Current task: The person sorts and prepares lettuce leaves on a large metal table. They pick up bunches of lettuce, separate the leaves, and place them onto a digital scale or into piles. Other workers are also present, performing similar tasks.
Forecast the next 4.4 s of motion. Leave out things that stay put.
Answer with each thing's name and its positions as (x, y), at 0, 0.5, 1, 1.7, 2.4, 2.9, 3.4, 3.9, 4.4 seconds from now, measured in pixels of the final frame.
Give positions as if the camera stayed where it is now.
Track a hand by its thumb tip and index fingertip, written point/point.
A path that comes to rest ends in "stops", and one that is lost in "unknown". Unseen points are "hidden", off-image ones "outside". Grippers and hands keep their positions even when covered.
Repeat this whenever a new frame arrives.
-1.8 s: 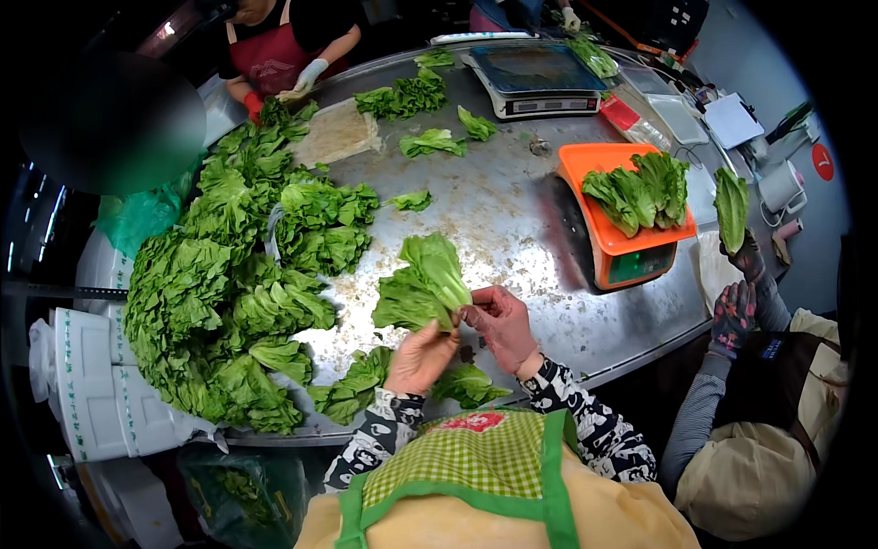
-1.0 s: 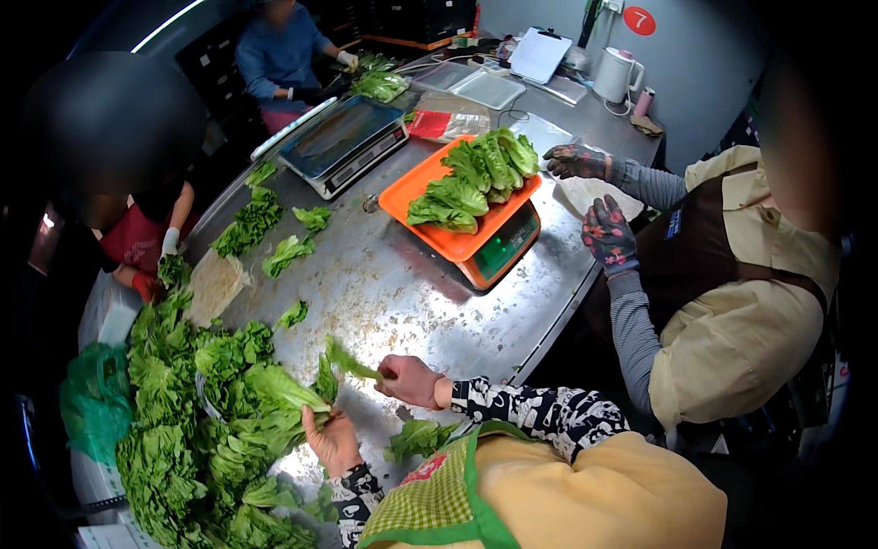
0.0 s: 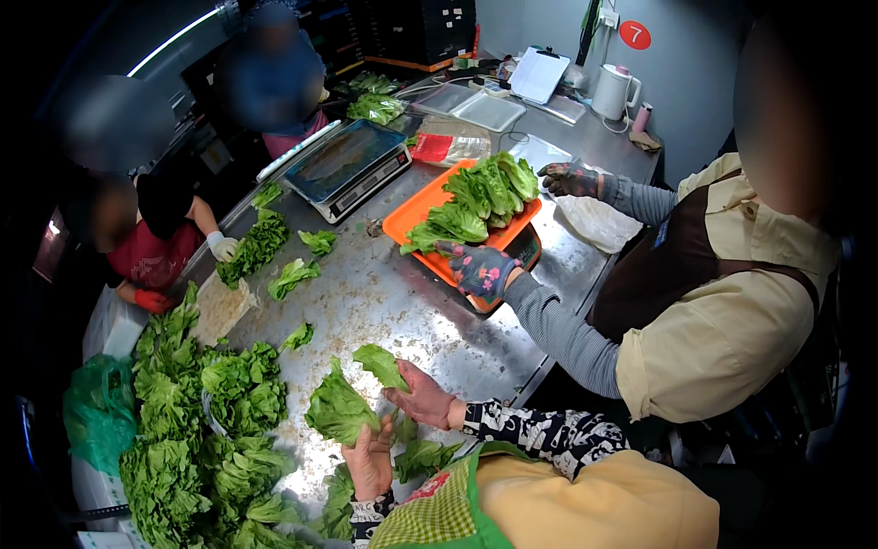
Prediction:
broad lettuce bunch: (339, 408) (337, 417) (345, 402) (342, 404) (336, 417) (334, 424) (332, 428) (345, 389) (389, 335)
single long lettuce leaf: (380, 365) (377, 383) (358, 385) (495, 149) (534, 141) (591, 118) (528, 132) (359, 377) hidden
left hand: (365, 426)/(358, 413) (357, 436)/(361, 423) (351, 428)/(361, 409) (347, 423)/(358, 413) (341, 435)/(354, 430) (340, 443)/(349, 436) (353, 441)/(358, 428) (361, 404)/(378, 393) (454, 464)/(436, 432)
right hand: (380, 391)/(382, 364) (391, 404)/(388, 377) (367, 409)/(366, 376) (484, 183)/(494, 153) (522, 171)/(541, 144) (566, 157)/(593, 128) (509, 180)/(525, 147) (372, 422)/(362, 357) (411, 326)/(412, 291)

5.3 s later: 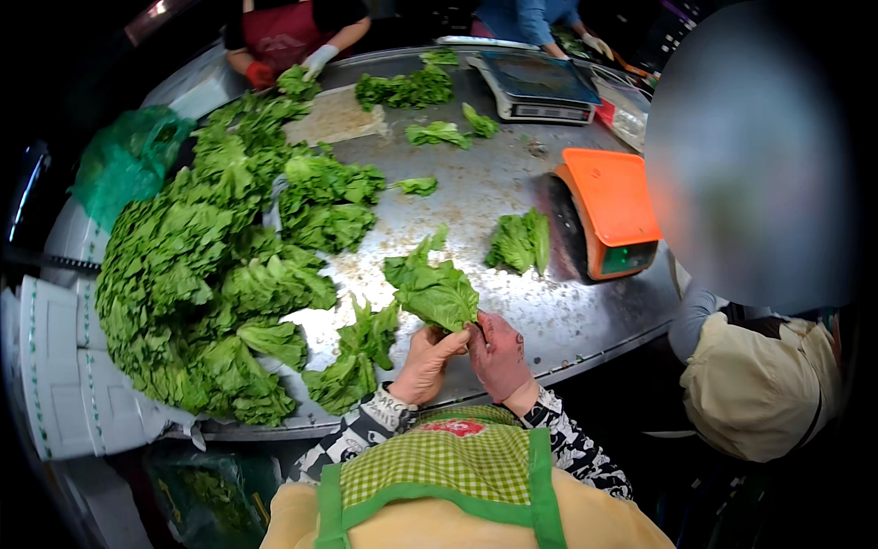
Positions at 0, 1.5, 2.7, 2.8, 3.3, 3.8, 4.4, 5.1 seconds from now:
small lettuce head: (439, 292) (244, 399) (331, 314) (334, 318) (323, 316) (320, 318) (419, 285) (646, 176)
slender lettuce head with pale stem: (274, 342) (269, 341) (366, 277) (392, 271) (381, 261) (339, 277) (423, 281) (646, 176)
left hand: (463, 333)/(463, 322) (272, 375)/(266, 365) (375, 310)/(375, 296) (378, 309)/(381, 299) (366, 307)/(374, 297) (362, 310)/(355, 293) (444, 332)/(439, 304) (456, 346)/(450, 319)
right hand: (475, 328)/(474, 316) (293, 347)/(288, 320) (391, 307)/(392, 302) (390, 309)/(390, 308) (405, 292)/(394, 294) (422, 300)/(417, 302) (415, 320)/(446, 263) (633, 193)/(657, 173)

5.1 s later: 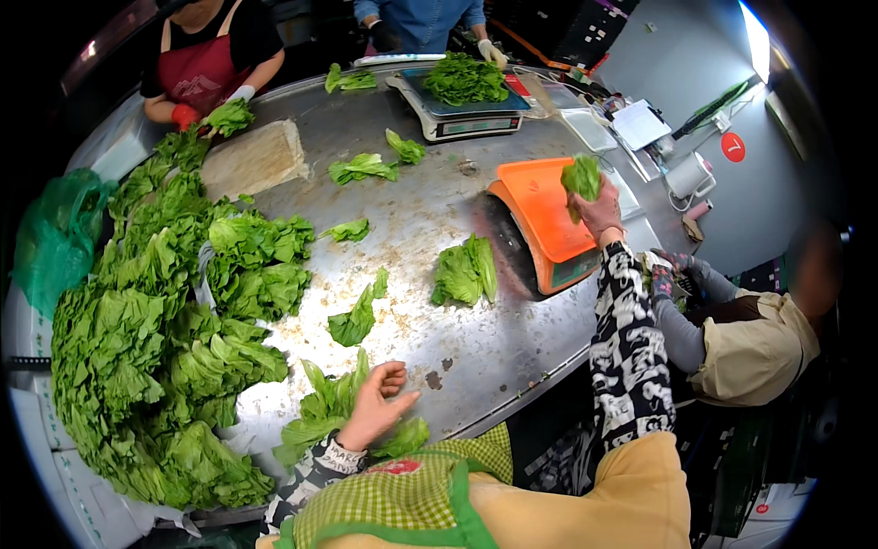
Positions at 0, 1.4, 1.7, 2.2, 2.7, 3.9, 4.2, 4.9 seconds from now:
broad lettuce bunch: (464, 272) (581, 200) (591, 204) stops
small lettuce head: (582, 180) (546, 203) (546, 203) (546, 203) (546, 203) hidden hidden hidden
slender lettuce head with pale stem: (582, 180) (546, 203) (546, 203) (546, 203) (546, 203) hidden hidden hidden
ruffled lettuce bunch: (268, 291) (327, 300) (354, 324) (348, 317) (344, 326) (549, 193) (549, 202) (549, 202)
compact lettuce head: hidden hidden (588, 320) (588, 320) (588, 320) (587, 311) (587, 310) (581, 227)
left hand: (416, 394)/(403, 368) (302, 313)/(294, 304) (316, 332)/(324, 324) (345, 342)/(354, 333) (357, 352)/(358, 345) (391, 342)/(393, 337) (346, 356)/(347, 348) (392, 365)/(391, 358)
right hand: (569, 199)/(591, 173) (553, 226)/(568, 190) (381, 364)/(368, 328) (397, 361)/(391, 343) (377, 377)/(379, 360) (572, 212)/(588, 193) (603, 313)/(605, 288) (594, 260)/(613, 244)

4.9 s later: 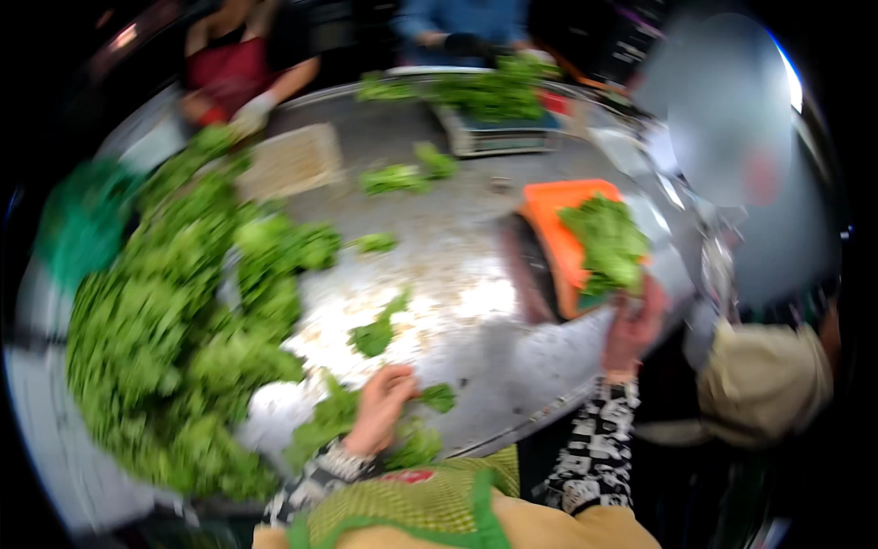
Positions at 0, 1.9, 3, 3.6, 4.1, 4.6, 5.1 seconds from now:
compact lettuce head: (613, 257) (424, 349) (344, 335) (352, 377) (298, 378) (349, 360) (319, 364)
left hand: (412, 381)/(412, 372) (359, 372)/(356, 361) (356, 369)/(355, 345) (373, 394)/(371, 373) (327, 382)/(320, 362) (362, 382)/(360, 365) (334, 372)/(344, 358)
right hand: (624, 292)/(644, 277) (436, 374)/(460, 340) (434, 374)/(426, 374) (403, 385)/(401, 387) (397, 400)/(415, 400) (388, 381)/(392, 364) (400, 311)/(398, 295)

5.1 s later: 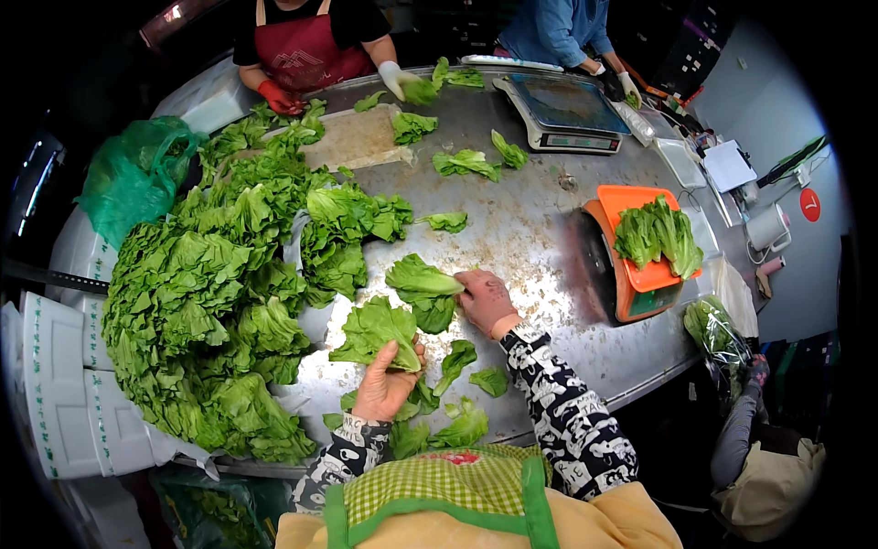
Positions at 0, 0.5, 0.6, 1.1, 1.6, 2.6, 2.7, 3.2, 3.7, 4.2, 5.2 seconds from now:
compact lettuce head: (376, 334) (392, 315) (390, 318) (394, 325) (400, 307) (525, 284) (602, 237) (642, 221) (645, 229) stops
tapered pale lettuce head: (423, 280) (424, 289) (429, 291) (436, 294) (439, 294) (554, 286) (625, 240) (653, 220) stops
left hand: (391, 343)/(400, 331) (431, 330)/(435, 314) (431, 327)/(431, 313) (435, 334)/(426, 314) (426, 327)/(427, 312) (505, 344)/(503, 299) (503, 340)/(490, 289) (446, 342)/(453, 333) (354, 266)/(330, 227) (364, 246)/(369, 225) (380, 234)/(366, 217)
right hand: (460, 291)/(459, 276) (459, 327)/(448, 336) (464, 331)/(454, 341) (460, 327)/(462, 327) (450, 335)/(452, 325) (520, 330)/(553, 278) (574, 285)/(623, 243) (631, 243)/(656, 215) (444, 401)/(448, 380) (458, 419)/(459, 399) (460, 409)/(463, 384)

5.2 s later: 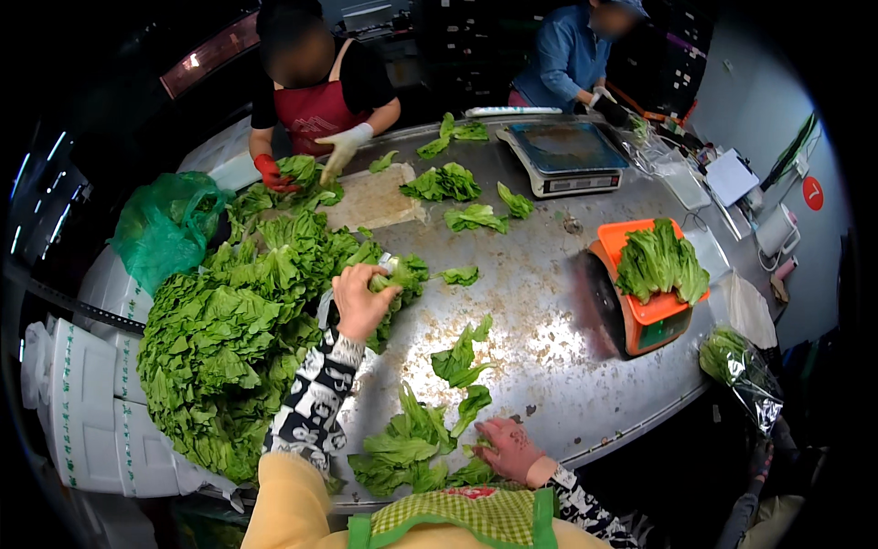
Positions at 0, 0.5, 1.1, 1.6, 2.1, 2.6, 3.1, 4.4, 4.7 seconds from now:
crumpled white paper liner: (329, 305) (409, 367) (337, 402) (352, 387) stops
short leafy lettuce piece: hidden (479, 325) (462, 317) (503, 322) (528, 360) (522, 358) (475, 368) (642, 253) (642, 253)
left hand: (396, 290)/(383, 274) (442, 412)/(433, 393) (314, 396)/(304, 389) (389, 394)/(382, 384) (403, 413)/(401, 407) (432, 412)/(430, 404) (488, 393)/(486, 378) (430, 366)/(409, 352) (455, 384)/(448, 371)
right hand: (476, 448)/(478, 425) (505, 360)/(505, 347) (490, 324)/(484, 301) (521, 350)/(518, 339) (553, 373)/(573, 349) (554, 365)/(560, 357) (513, 384)/(511, 386) (606, 309)/(623, 292) (453, 395)/(469, 370)

